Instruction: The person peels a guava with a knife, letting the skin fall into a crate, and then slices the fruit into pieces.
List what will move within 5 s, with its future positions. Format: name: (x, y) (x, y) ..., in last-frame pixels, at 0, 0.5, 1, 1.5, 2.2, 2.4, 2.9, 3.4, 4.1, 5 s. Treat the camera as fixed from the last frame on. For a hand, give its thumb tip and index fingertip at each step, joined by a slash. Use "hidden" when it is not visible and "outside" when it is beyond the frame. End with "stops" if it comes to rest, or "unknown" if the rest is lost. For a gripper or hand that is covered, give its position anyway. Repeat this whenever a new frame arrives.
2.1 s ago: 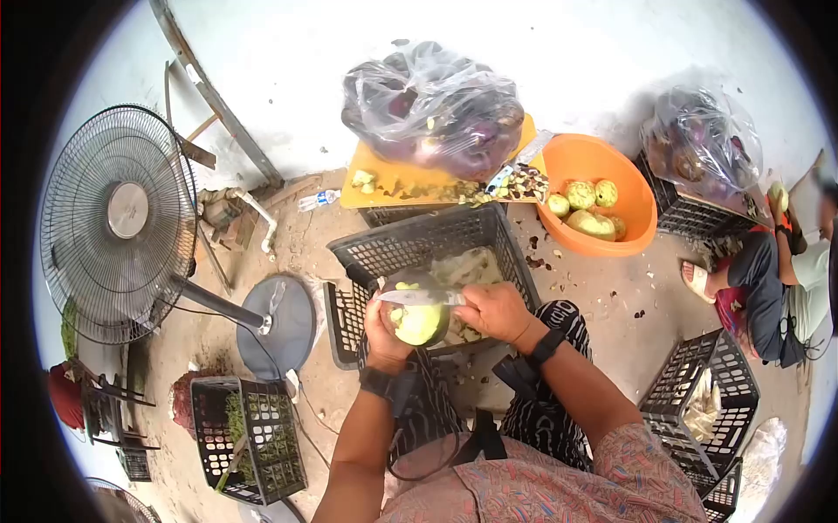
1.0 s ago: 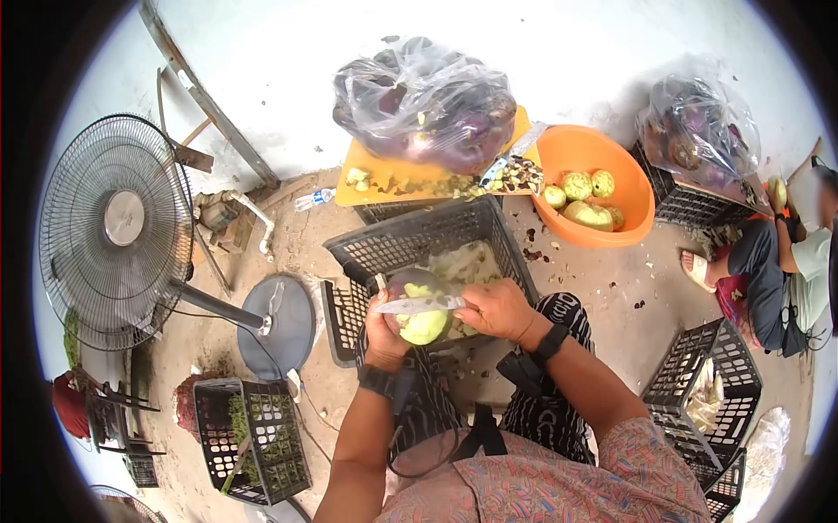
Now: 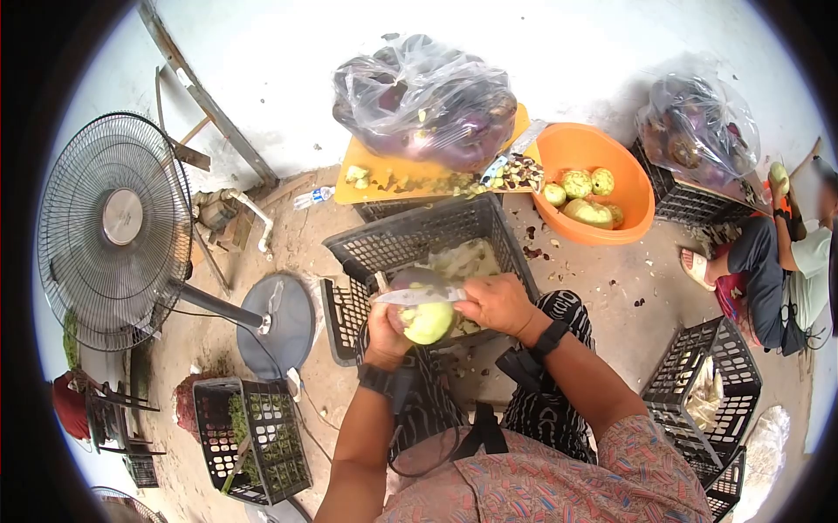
partly peeled purple eggplant: (420, 309) (420, 312) (425, 306) (420, 280) (406, 283) (406, 282) (406, 287) (405, 289) (403, 292) (415, 295)
small steel knife: (427, 294) (427, 293) (431, 267) (429, 249) (422, 278) (422, 280) (418, 291) (415, 288) (430, 292) (429, 291)
left hand: (381, 291)/(404, 281) (381, 297)/(409, 282) (388, 282)/(417, 274) (385, 286)/(412, 260) (366, 281)/(401, 263) (370, 285)/(403, 261) (362, 280)/(403, 261) unknown
right hand: (454, 309)/(473, 298) (456, 304)/(475, 295) (457, 290)/(471, 282) (457, 280)/(468, 282) (456, 298)/(467, 292) (456, 298)/(467, 293) (449, 310)/(452, 294) (446, 307)/(451, 292) (460, 305)/(474, 295) (458, 305)/(478, 292)

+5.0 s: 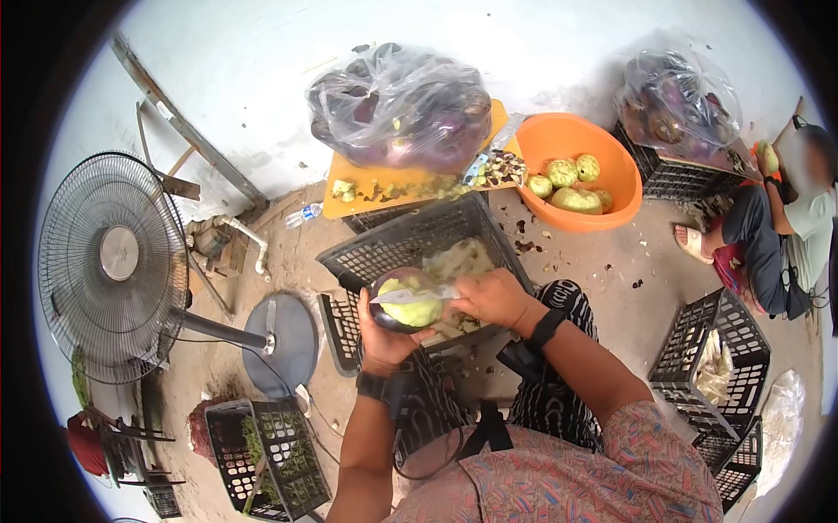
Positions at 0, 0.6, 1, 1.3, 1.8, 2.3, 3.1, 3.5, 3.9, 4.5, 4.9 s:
partly peeled purple eggplant: (406, 301) (400, 295) (408, 302) (413, 298) (402, 292) (391, 294) (395, 295) (395, 298) (396, 308) (389, 306) (408, 303)
small steel knife: (419, 295) (414, 284) (421, 296) (423, 279) (428, 255) (412, 284) (415, 285) (418, 289) (407, 304) (403, 300) (413, 299)
left hand: (359, 288)/(409, 278) (347, 302)/(394, 271) (355, 293)/(411, 280) (389, 309)/(407, 274) (351, 292)/(398, 270) (346, 295)/(392, 272) (348, 299)/(389, 272) (346, 299)/(391, 275) (351, 298)/(390, 279) (343, 296)/(386, 278) (364, 288)/(405, 274)
right hand: (449, 306)/(467, 292) (442, 302)/(460, 290) (451, 307)/(466, 292) (453, 299)/(464, 289) (459, 281)/(473, 276) (443, 299)/(458, 294) (444, 303)/(460, 293) (449, 302)/(466, 293) (437, 313)/(452, 298) (438, 300)/(449, 284) (445, 304)/(457, 286)

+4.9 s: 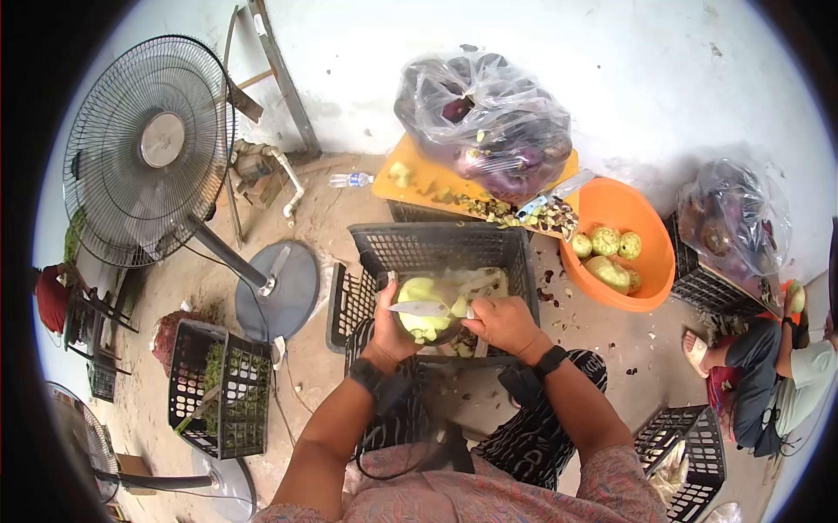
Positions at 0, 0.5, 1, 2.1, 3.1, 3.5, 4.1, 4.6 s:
partly peeled purple eggplant: (427, 310) (425, 317) (421, 311) (423, 308) (419, 307) (418, 305) (419, 310) (410, 313)
small steel knife: (433, 309) (434, 318) (430, 304) (438, 293) (472, 253) (431, 299) (429, 310) (445, 284)
left hand: (391, 278)/(435, 281) (389, 283)/(430, 289) (386, 282)/(426, 284) (379, 284)/(429, 288) (379, 278)/(428, 278) (380, 278)/(428, 278) (384, 281)/(430, 283) (371, 283)/(418, 282)
right hand: (462, 325)/(480, 313) (464, 328)/(481, 316) (457, 320)/(475, 311) (463, 313)/(479, 306) (483, 285)/(480, 289) (456, 316)/(470, 313) (454, 326)/(473, 319) (471, 305)/(488, 302)

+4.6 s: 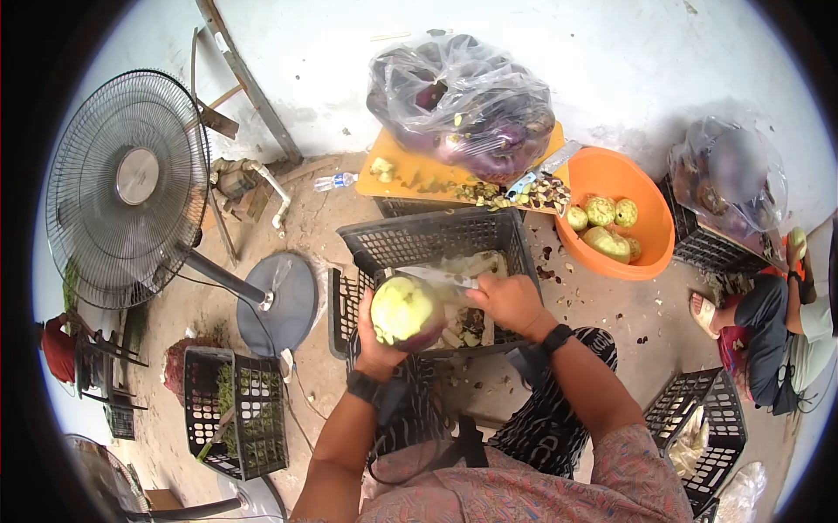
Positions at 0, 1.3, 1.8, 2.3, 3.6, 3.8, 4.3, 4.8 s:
partly peeled purple eggplant: (407, 312) (405, 292) (427, 297) (412, 287) (408, 292) (411, 295) (422, 304) (421, 299)
small steel knife: (440, 277) (446, 276) (448, 273) (416, 287) (414, 293) (416, 295) (425, 299) (424, 284)
left hand: (364, 288)/(411, 280) (366, 288)/(401, 271) (396, 295)/(427, 276) (397, 306)/(401, 270) (390, 308)/(394, 267) (383, 304)/(401, 271) (384, 294)/(418, 284) (396, 302)/(408, 278)
right hand: (469, 296)/(486, 291) (461, 295)/(473, 302) (457, 288)/(458, 290) (446, 312)/(455, 307) (442, 314)/(456, 312) (442, 315)/(456, 312) (452, 314)/(465, 304) (448, 308)/(461, 305)

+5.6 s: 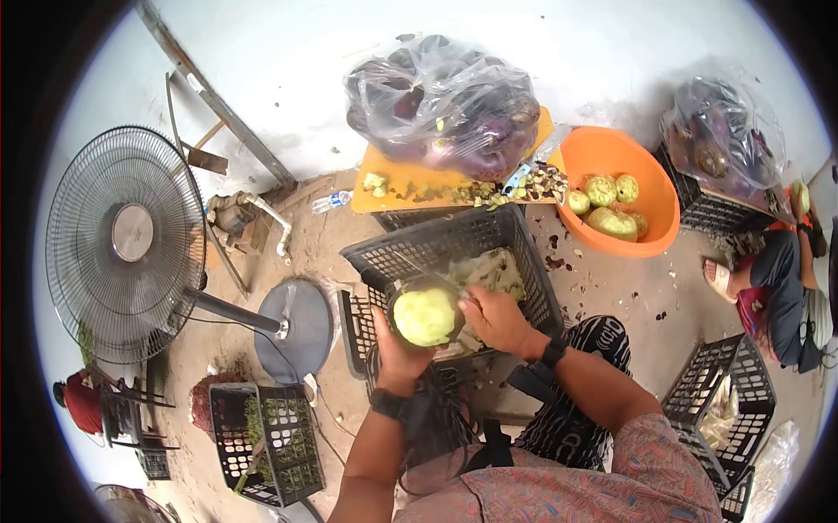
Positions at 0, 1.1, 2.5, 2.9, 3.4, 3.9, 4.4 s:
partly peeled purple eggplant: (424, 314) (430, 308) (432, 318) (438, 320) (439, 324) (430, 310) (426, 308)
small steel knife: (440, 277) (430, 303) (445, 300) (442, 305) (465, 283) (438, 308) (430, 302)
left hand: (371, 304)/(421, 288) (401, 307)/(421, 287) (396, 311)/(421, 293) (404, 311)/(427, 293) (394, 316)/(423, 294) (414, 316)/(423, 294) (411, 311)/(412, 292)
right hand: (461, 303)/(468, 302) (465, 317)/(479, 313) (472, 319)/(487, 309) (472, 320)/(488, 311) (493, 299)/(506, 293) (472, 319)/(488, 309) (459, 312)/(474, 301)

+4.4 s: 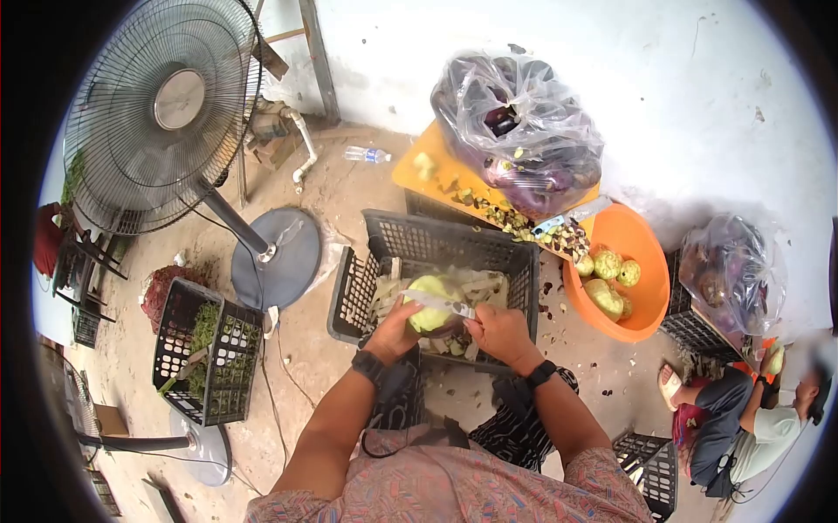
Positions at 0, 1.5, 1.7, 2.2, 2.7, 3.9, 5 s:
partly peeled purple eggplant: (433, 305) (436, 315) (435, 316) (438, 319) (430, 319) (442, 322) (437, 319)
small steel knife: (443, 303) (453, 301) (456, 303) (454, 305) (474, 287) (449, 314) (452, 306)
left hand: (421, 303)/(425, 284) (421, 308)/(430, 288) (422, 310)/(432, 288) (426, 321)/(432, 287) (413, 321)/(429, 296) (435, 325)/(436, 290) (430, 322)/(433, 292)
right hand: (464, 323)/(481, 319) (472, 325)/(488, 322) (474, 325)/(490, 323) (473, 327)/(489, 324) (489, 315)/(501, 317) (470, 333)/(488, 330) (475, 327)/(490, 326)

